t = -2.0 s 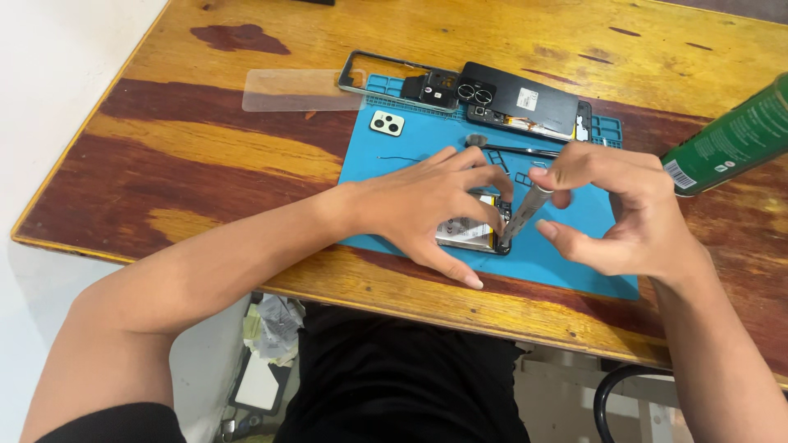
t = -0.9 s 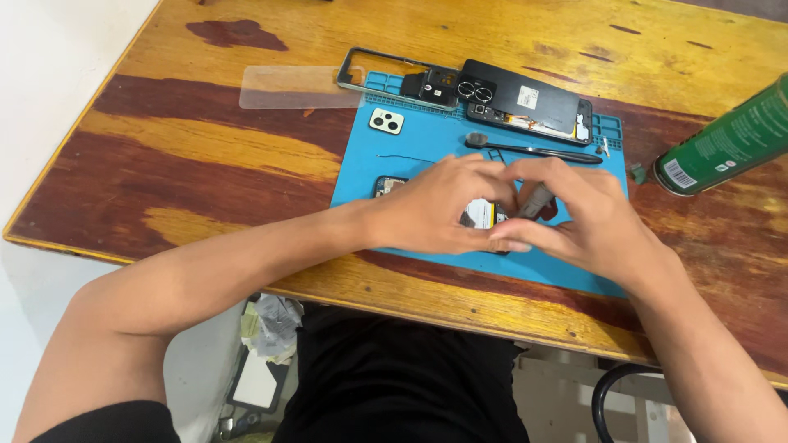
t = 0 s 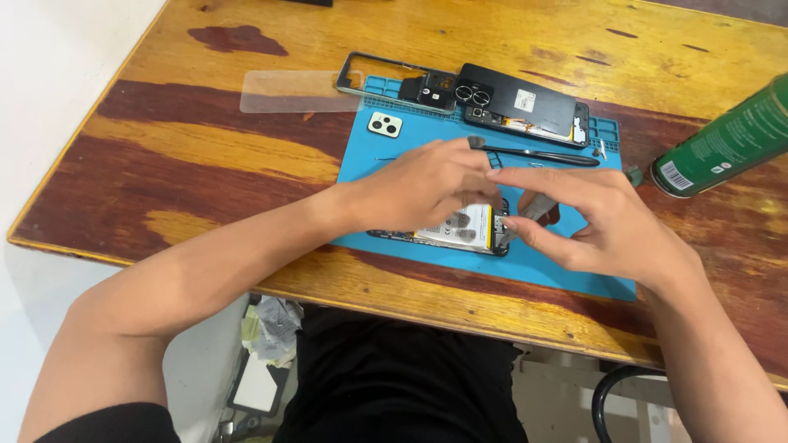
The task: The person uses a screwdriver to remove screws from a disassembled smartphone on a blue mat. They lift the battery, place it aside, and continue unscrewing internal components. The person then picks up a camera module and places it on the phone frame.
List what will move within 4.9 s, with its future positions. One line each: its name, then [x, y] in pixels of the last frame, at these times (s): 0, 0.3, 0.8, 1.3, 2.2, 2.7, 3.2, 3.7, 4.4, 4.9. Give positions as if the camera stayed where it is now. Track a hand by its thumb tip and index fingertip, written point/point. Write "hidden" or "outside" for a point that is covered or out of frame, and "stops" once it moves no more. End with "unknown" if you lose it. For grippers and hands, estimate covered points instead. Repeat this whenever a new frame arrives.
silver precision screwdriver: [534, 209] [540, 211] [540, 216] [574, 172] [575, 164] [582, 155] [580, 152] [577, 155] stops
left hand: [477, 201]/[490, 201] [496, 249]/[491, 240] [500, 248]/[504, 236] [492, 189]/[490, 191] [481, 143]/[470, 175] [474, 134]/[477, 169] [455, 110]/[478, 125] [458, 115]/[486, 120] [402, 172]/[409, 159] [404, 156]/[403, 152]
right hand: [515, 223]/[493, 173] [505, 222]/[503, 182] [503, 239]/[519, 211] [542, 175]/[575, 115] [551, 167]/[609, 130] [559, 156]/[611, 117] [559, 151]/[612, 113] [553, 152]/[601, 116] [554, 155]/[601, 117] [553, 150]/[596, 132]

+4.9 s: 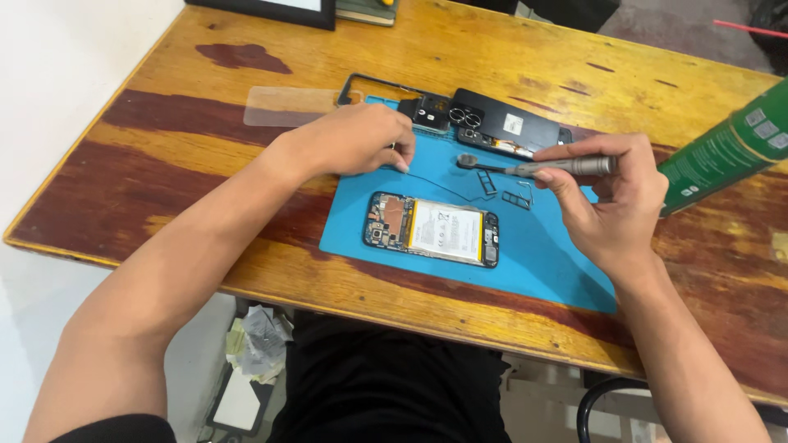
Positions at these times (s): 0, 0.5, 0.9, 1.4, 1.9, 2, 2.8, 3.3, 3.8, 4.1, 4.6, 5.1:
left hand: [402, 167]/[401, 164] [405, 180]/[406, 170] [423, 172]/[418, 166] [410, 179]/[418, 171] [420, 166]/[416, 165] [421, 166]/[418, 164] [424, 175]/[422, 169] [449, 159]/[432, 168] [454, 146]/[453, 169] [460, 140]/[447, 171] [465, 153]/[470, 165] [471, 148]/[480, 168]

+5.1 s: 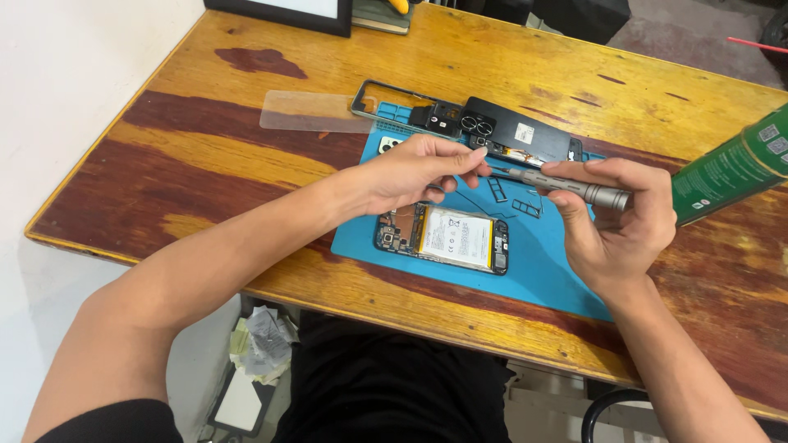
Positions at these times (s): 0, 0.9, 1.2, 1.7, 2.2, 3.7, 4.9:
silver precision screwdriver: [569, 187] [568, 189] [578, 184] [545, 194] [526, 213] [535, 216] [592, 186]
left hand: [480, 156]/[489, 176] [487, 162]/[493, 182] [493, 182]/[496, 200] [500, 260]/[497, 251] [506, 266]/[505, 264] [500, 285]/[502, 268] [499, 178]/[503, 195]
right hand: [557, 188]/[602, 170] [550, 183]/[597, 168] [563, 180]/[641, 173] [531, 206]/[577, 151] [515, 228]/[529, 176] [529, 228]/[553, 189] [583, 184]/[668, 178]

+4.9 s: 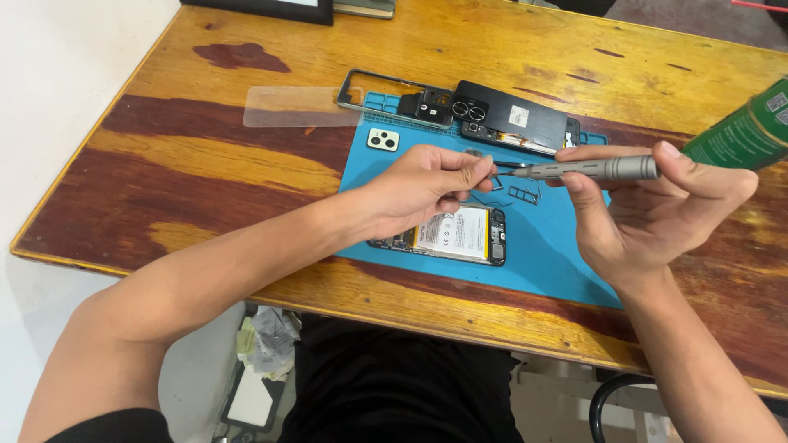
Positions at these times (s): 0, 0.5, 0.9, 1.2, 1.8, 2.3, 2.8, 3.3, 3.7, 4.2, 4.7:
silver precision screwdriver: [582, 170] [582, 170] [577, 175] [576, 170] [541, 201] [556, 238] [551, 245] [533, 244] [529, 247] [543, 249] [548, 246]
left hand: [488, 165]/[495, 183] [488, 166]/[495, 185] [488, 167]/[495, 185] [495, 181]/[499, 197] [493, 309]/[509, 249] [485, 320]/[507, 257] [484, 317]/[503, 259] [481, 309]/[499, 258] stops
right hand: [573, 168]/[660, 159] [570, 169]/[654, 160] [563, 175]/[647, 164] [566, 171]/[641, 149] [532, 212]/[565, 169] [549, 242]/[599, 217] [541, 246]/[588, 225] [525, 255]/[546, 225] [521, 268]/[554, 228] [511, 254]/[574, 228] [538, 262]/[586, 228]

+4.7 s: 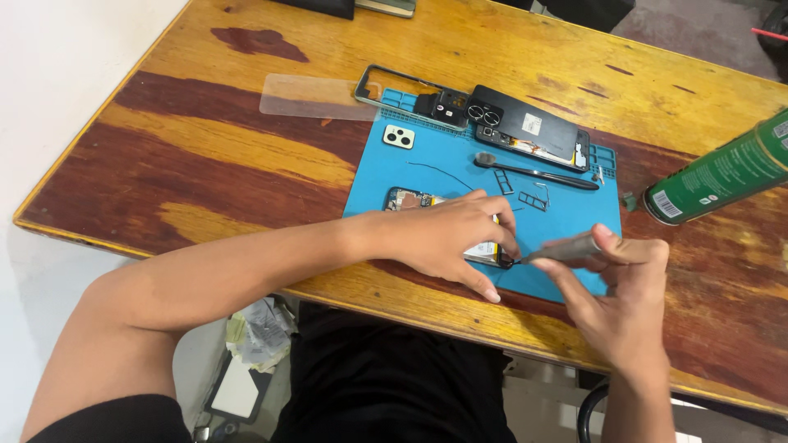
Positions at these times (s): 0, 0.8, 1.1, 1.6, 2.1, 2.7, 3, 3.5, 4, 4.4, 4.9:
silver precision screwdriver: [561, 251] [547, 246] [557, 250] [563, 256] [563, 262] [544, 204] [533, 200] [518, 188] [581, 141] [589, 144] [630, 123]
left hand: [490, 306]/[511, 262] [489, 306]/[512, 260] [487, 307]/[511, 262] [487, 308]/[510, 262] [451, 145]/[479, 150] [427, 136]/[432, 122] [428, 136]/[430, 122] [452, 150]/[454, 144] [454, 142]/[453, 138] [451, 141]/[453, 129] [464, 139]/[453, 134]
right hand: [549, 266]/[602, 236] [521, 280]/[586, 229] [541, 274]/[598, 240] [556, 270]/[606, 239] [550, 282]/[604, 255] [531, 228]/[563, 187] [498, 225]/[545, 184] [504, 193]/[519, 147] [566, 140]/[614, 119] [577, 143]/[623, 125] [617, 115]/[673, 102]

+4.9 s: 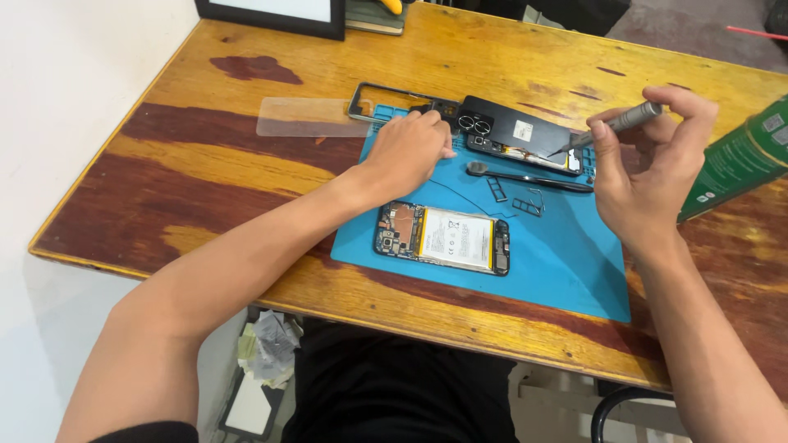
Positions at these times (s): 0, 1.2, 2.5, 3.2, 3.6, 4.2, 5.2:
silver precision screwdriver: [609, 127] [575, 166] [584, 137] [574, 149] [558, 202] [548, 210] [551, 208]
hollow phone mid-frame with black camera plate: [404, 106] [404, 106] [404, 109] [430, 120] [523, 104] [442, 77] [394, 118]
left hand: [454, 150]/[443, 145] [478, 153]/[481, 174] [395, 117]/[383, 108] [416, 131]/[400, 122] [468, 138]/[469, 144] [445, 128]/[433, 125] [417, 173]/[421, 168]
right hand: [597, 120]/[649, 105] [563, 163]/[633, 131] [570, 142]/[572, 124] [552, 153]/[554, 120] [512, 194]/[528, 173] [507, 188]/[522, 180] [511, 189]/[527, 194]

